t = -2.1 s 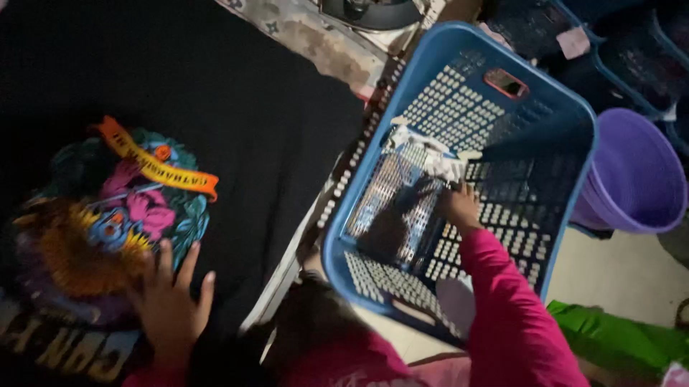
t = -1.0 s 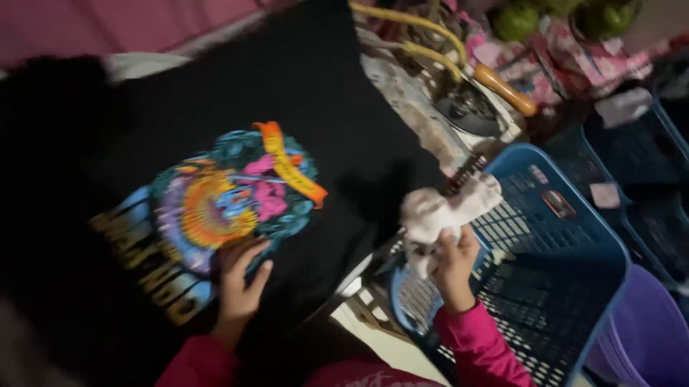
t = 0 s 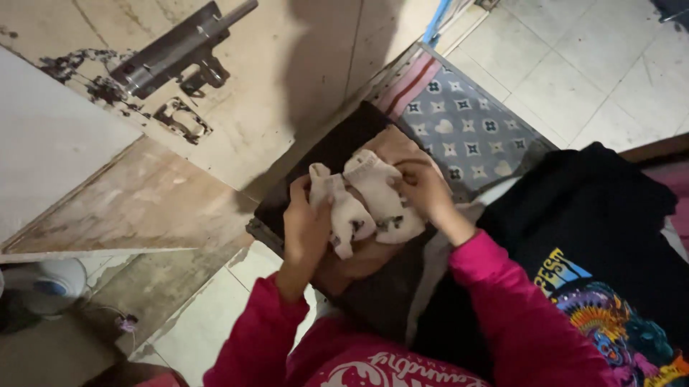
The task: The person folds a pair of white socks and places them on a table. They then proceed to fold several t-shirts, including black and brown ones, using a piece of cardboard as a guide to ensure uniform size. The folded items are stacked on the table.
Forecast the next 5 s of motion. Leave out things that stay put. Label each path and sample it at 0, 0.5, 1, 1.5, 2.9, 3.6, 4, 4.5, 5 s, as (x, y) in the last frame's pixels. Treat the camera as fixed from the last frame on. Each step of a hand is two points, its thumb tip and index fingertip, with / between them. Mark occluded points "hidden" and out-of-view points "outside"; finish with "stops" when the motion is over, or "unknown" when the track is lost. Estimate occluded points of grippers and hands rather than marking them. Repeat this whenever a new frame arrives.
white sock with black stripes: (383, 197) (369, 158) (373, 173) (375, 183) outside (643, 386) outside outside outside
white sock with black stripes: (340, 212) (313, 170) (339, 194) (344, 209) outside (551, 362) outside outside (550, 360)
left hand: (329, 195)/(312, 178) (374, 206)/(363, 160) (353, 201)/(342, 173) (327, 191)/(300, 164) (589, 377)/(608, 348) (601, 348)/(614, 338) (607, 369)/(612, 372) outside/(619, 383) (608, 339)/(604, 326)
right hand: (391, 184)/(392, 179) (391, 163)/(387, 145) (381, 177)/(389, 143) (385, 184)/(391, 153) outside/(668, 367) outside/(620, 369) outside/(628, 373) outside outside

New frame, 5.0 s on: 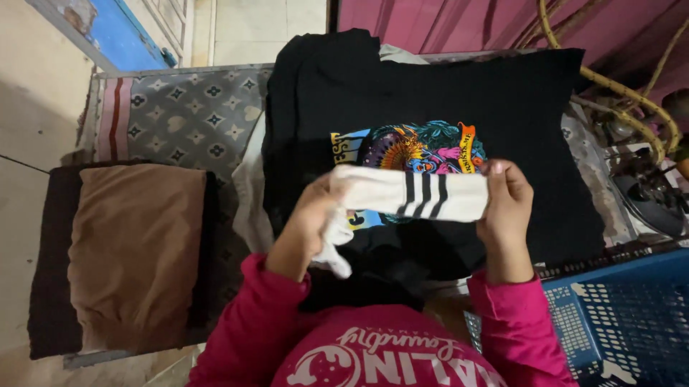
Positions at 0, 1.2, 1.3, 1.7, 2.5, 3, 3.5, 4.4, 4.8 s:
white sock with black stripes: (335, 245) (340, 237) (341, 241) (347, 218) (367, 234) (394, 233) (371, 247) (397, 241) (391, 257)
left hand: (356, 190)/(357, 180) (355, 178)/(360, 169) (364, 175)/(364, 167) (346, 197)/(345, 172) (354, 232)/(347, 229) (379, 219)/(383, 216) (365, 238)/(370, 226) (382, 234)/(393, 214) (379, 252)/(402, 237)
right hand: (498, 165)/(487, 168) (454, 196)/(451, 198) (463, 194)/(458, 196) (411, 229)/(414, 203) (373, 249)/(371, 238) (402, 249)/(406, 242) (388, 250)/(384, 245) (424, 227)/(402, 224) (414, 219)/(411, 234)

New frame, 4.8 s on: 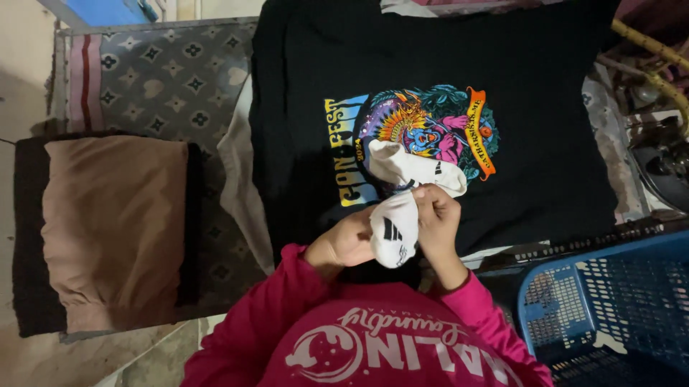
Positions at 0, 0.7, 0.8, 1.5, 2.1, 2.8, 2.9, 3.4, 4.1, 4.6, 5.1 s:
white sock with black stripes: (418, 169) (418, 169) (418, 169) (418, 169) (418, 151) (222, 64) (110, 48) (41, 84) hidden hidden (40, 123)
white sock with black stripes: (394, 229) (389, 224) (388, 226) (421, 197) (416, 179) (230, 98) (116, 79) (97, 91) hidden hidden (59, 135)
white paper receipt: hidden hidden hidden hidden hidden hidden hidden hidden outside (569, 363) (636, 302)
left hand: (381, 224)/(405, 208) (371, 207)/(409, 206) (374, 200)/(409, 199) (356, 186)/(360, 187) (399, 180)/(367, 127) (213, 84)/(210, 70) (104, 56)/(114, 44) (49, 84)/outside (412, 191)/(416, 146) (435, 264)/(449, 237) (422, 275)/(424, 252)
right hand: (420, 187)/(415, 204) (420, 185)/(425, 208) (420, 187)/(420, 205) (513, 174)/(493, 175) (441, 182)/(470, 166) (451, 178)/(448, 169) (458, 183)/(453, 176) (523, 198)/(522, 188) outside (571, 370)/(580, 359) (620, 310)/(619, 303)

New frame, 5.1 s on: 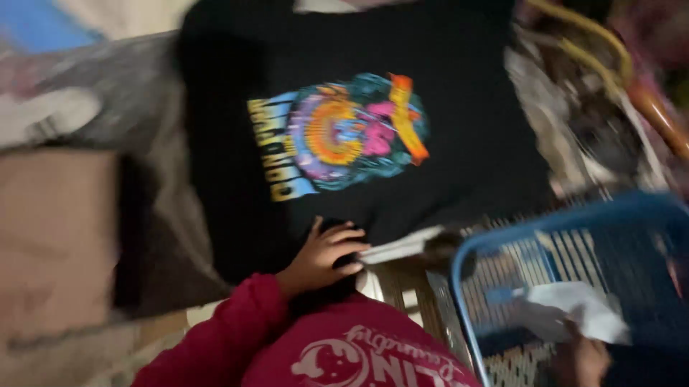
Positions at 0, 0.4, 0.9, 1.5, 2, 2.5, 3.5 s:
white paper receipt: (568, 312) (253, 270) (66, 325) (81, 291) (79, 294) (81, 286) (1, 301)
folded tan trousers: (56, 231) (56, 231) (56, 231) (22, 188) (37, 185) (73, 184) (56, 195)
left hand: (360, 267)/(364, 246) (235, 251)/(258, 236) (56, 363)/(50, 341) (72, 307)/(79, 292) (70, 307)/(75, 287) (73, 294)/(81, 280) (175, 222)/(167, 212)
right hand: (557, 321)/(556, 315) (281, 257)/(261, 256) (112, 285)/(76, 263) (105, 252)/(67, 221) (105, 246)/(87, 231) (117, 218)/(111, 211) (241, 188)/(231, 151)

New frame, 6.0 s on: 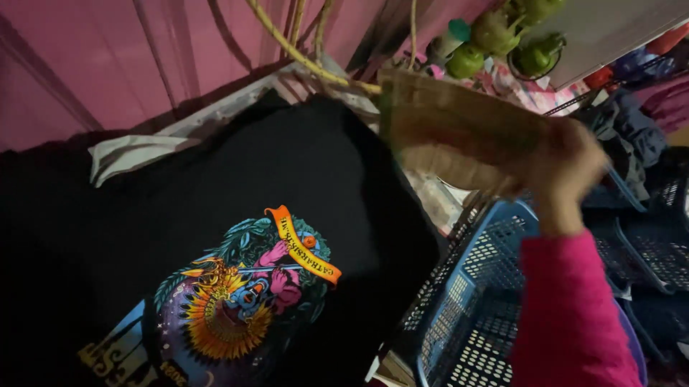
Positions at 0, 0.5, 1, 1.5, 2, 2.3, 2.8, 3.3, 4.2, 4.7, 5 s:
taped cardboard sheet: (463, 134) (310, 255) (272, 237) (182, 209) (161, 298) (157, 316) (141, 328) outside stops
black t-shirt with colorful print: (248, 285) (248, 285) (248, 285) (248, 285) (248, 285) (248, 285) (250, 260) (243, 274) (265, 320) (248, 266) (253, 270)
right hand: (544, 142)/(540, 133) (393, 300)/(372, 287) (362, 256)/(339, 237) (261, 265)/(257, 246) (225, 311)/(215, 296) (232, 310)/(220, 298) (207, 336)/(215, 310) (327, 384)/(292, 359) (353, 255)/(349, 230) (278, 111)/(257, 101) (291, 122)/(282, 113)

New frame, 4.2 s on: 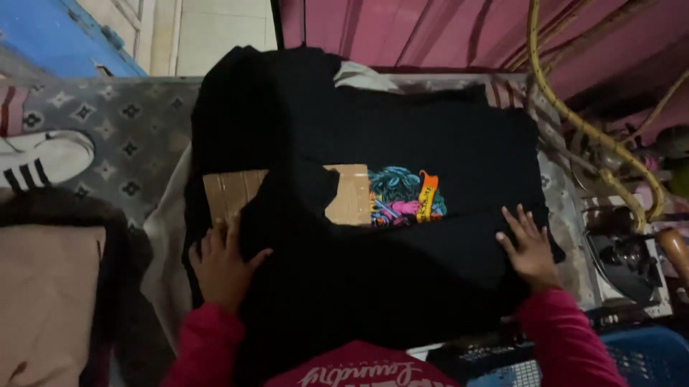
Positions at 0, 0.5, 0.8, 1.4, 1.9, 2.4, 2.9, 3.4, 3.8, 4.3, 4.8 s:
black t-shirt with colorful print: (377, 242) (378, 187) (377, 193) (370, 212) (373, 215) (376, 202) (368, 201) (345, 216) (297, 217) (291, 219) (399, 209)
left hand: (267, 251)/(233, 212) (246, 53)/(223, 35) (250, 46)/(239, 37) (244, 215)/(244, 205) (310, 211)/(307, 174) (309, 217)/(298, 178) (309, 217)/(298, 177) (329, 219)/(322, 193) (275, 222)/(270, 201) (250, 288)/(214, 253) (237, 297)/(238, 275)
right hand: (503, 229)/(508, 206) (501, 66)/(486, 49) (508, 82)/(504, 69) (550, 192)/(552, 183) (533, 173)/(533, 149) (544, 173)/(541, 165) (456, 190)/(466, 162) (460, 209)/(476, 202) (311, 278)/(312, 247) (338, 232)/(354, 210) (475, 226)/(493, 185)

